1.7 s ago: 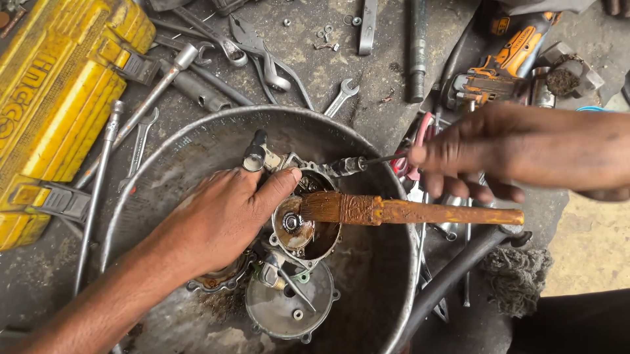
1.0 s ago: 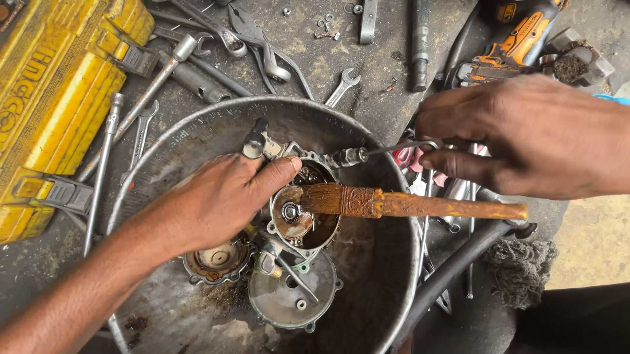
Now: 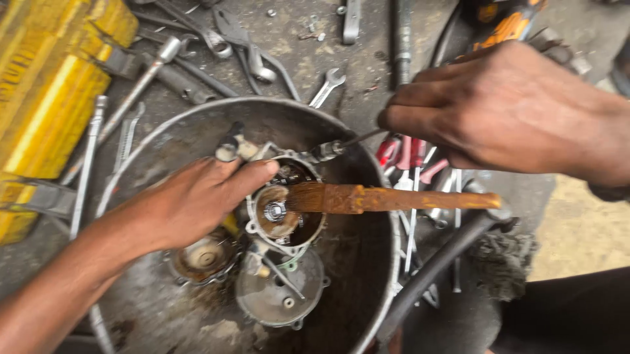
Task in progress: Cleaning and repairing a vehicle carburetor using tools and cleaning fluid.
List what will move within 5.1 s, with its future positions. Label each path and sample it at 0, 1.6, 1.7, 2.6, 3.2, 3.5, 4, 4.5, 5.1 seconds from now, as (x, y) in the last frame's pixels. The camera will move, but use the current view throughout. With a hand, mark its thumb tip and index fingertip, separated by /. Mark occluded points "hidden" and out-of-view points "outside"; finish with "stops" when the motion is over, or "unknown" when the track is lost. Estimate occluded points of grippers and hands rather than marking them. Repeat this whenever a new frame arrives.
L-shaped hex key: (364, 137) hidden (350, 131) stops
round metal carburetor body: (285, 202) (285, 197) (272, 196) (276, 201) (277, 200) (272, 197) (284, 201) (284, 196) (281, 194)
left hand: (272, 169)/(265, 171) (243, 182)/(274, 153) (224, 184)/(263, 148) (241, 178)/(263, 161) (250, 165)/(246, 169) (252, 155)/(257, 180) (265, 159)/(261, 183) (269, 155)/(270, 174) (265, 153)/(277, 165)
right hand: (422, 133)/(395, 111) (458, 189)/(438, 170) (456, 199)/(447, 188) unknown

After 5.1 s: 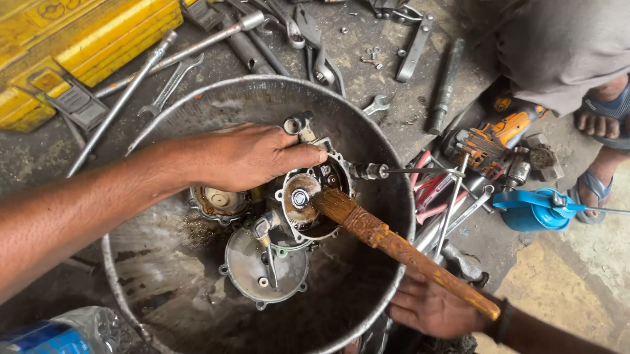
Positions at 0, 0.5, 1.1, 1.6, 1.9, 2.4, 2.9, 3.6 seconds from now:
L-shaped hex key: (425, 170) (425, 170) (425, 170) (425, 170) (425, 170) (413, 193) (417, 195) (414, 220)
silver combination pliers: (379, 334) (405, 304) (497, 251) outside (512, 210) (491, 209) (491, 204) (488, 186)
round metal carburetor body: (314, 194) hidden hidden (323, 203) (295, 217) (293, 218) (297, 221) (302, 227)
left hand: (322, 154)/(315, 168) (360, 165)/(358, 164) (353, 160)/(376, 157) (293, 166)/(329, 158) (293, 173)/(279, 189) (288, 177)/(270, 195) (293, 177)/(282, 196) (307, 193)/(306, 206)
right hand: (427, 274)/(386, 269) (439, 339)/(419, 302) outside/(549, 319) outside (574, 275)/(530, 212) (528, 250)/(501, 211) (532, 229)/(507, 177) (536, 150)/(510, 131)

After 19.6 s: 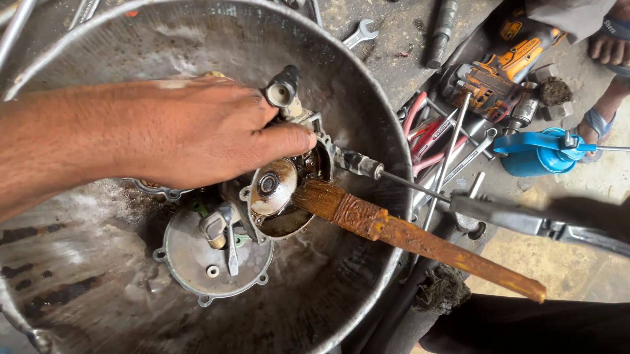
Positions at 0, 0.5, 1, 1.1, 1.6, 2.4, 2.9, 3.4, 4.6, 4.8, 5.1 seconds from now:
L-shaped hex key: hidden (417, 173) (417, 173) (418, 172) (421, 169) (416, 150) (418, 153) (406, 145) (421, 147) (409, 151) (416, 146)
left hand: (286, 145)/(287, 150) (298, 137)/(274, 157) (281, 142)/(267, 157) (280, 144)/(270, 155) (299, 131)/(257, 151) (304, 131)/(267, 158) (303, 131)/(274, 160) (302, 126)/(268, 156) (287, 129)/(254, 153) (289, 131)/(259, 153) (288, 130)/(263, 152)

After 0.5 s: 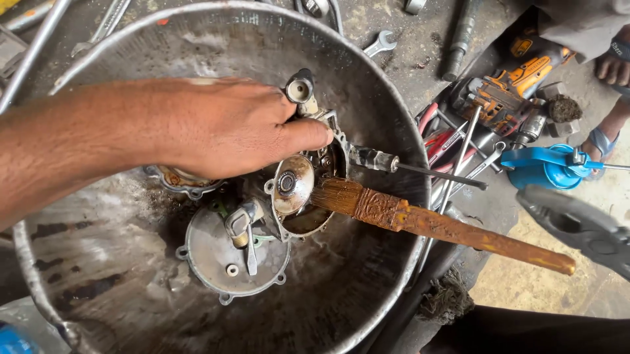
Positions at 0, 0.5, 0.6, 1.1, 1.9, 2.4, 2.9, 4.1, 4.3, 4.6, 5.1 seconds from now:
L-shaped hex key: (441, 175) (441, 175) (439, 174) (433, 169) (428, 150) (430, 153) (420, 145) (432, 148) (419, 152) (430, 146) (423, 149)
round metal carburetor body: (305, 179) (292, 180) (294, 179) (296, 178) (302, 175) (308, 176) (303, 176) (297, 172) (293, 178) (296, 177) (299, 174)
left hand: (312, 135)/(285, 155) (294, 140)/(278, 155) (293, 142)/(282, 153) (313, 130)/(269, 148) (317, 129)/(279, 155) (316, 130)/(286, 158) (316, 124)/(280, 154) (300, 127)/(266, 150) (304, 129)/(271, 150) (303, 128)/(275, 150) (307, 122)/(265, 152)

